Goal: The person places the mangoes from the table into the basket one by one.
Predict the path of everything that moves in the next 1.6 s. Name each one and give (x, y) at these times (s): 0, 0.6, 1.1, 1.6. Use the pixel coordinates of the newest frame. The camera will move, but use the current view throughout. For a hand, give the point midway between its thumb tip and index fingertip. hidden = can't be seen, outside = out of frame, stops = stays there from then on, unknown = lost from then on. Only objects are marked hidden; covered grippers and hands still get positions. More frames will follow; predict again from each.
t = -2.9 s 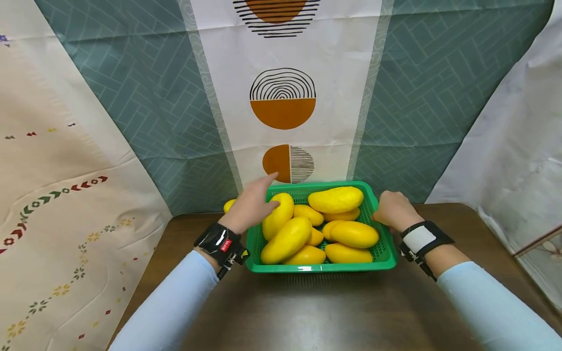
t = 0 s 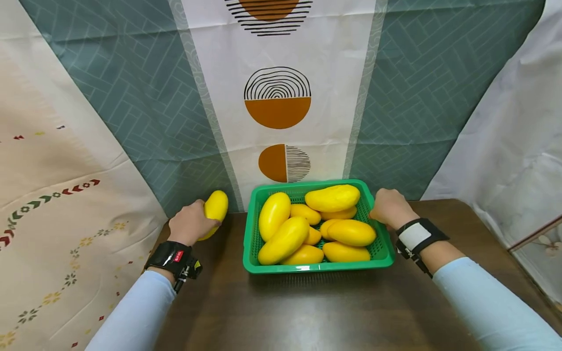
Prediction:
yellow mango: (213, 214) (292, 197) (328, 221) hidden
left hand: (209, 217) (286, 203) (322, 225) unknown

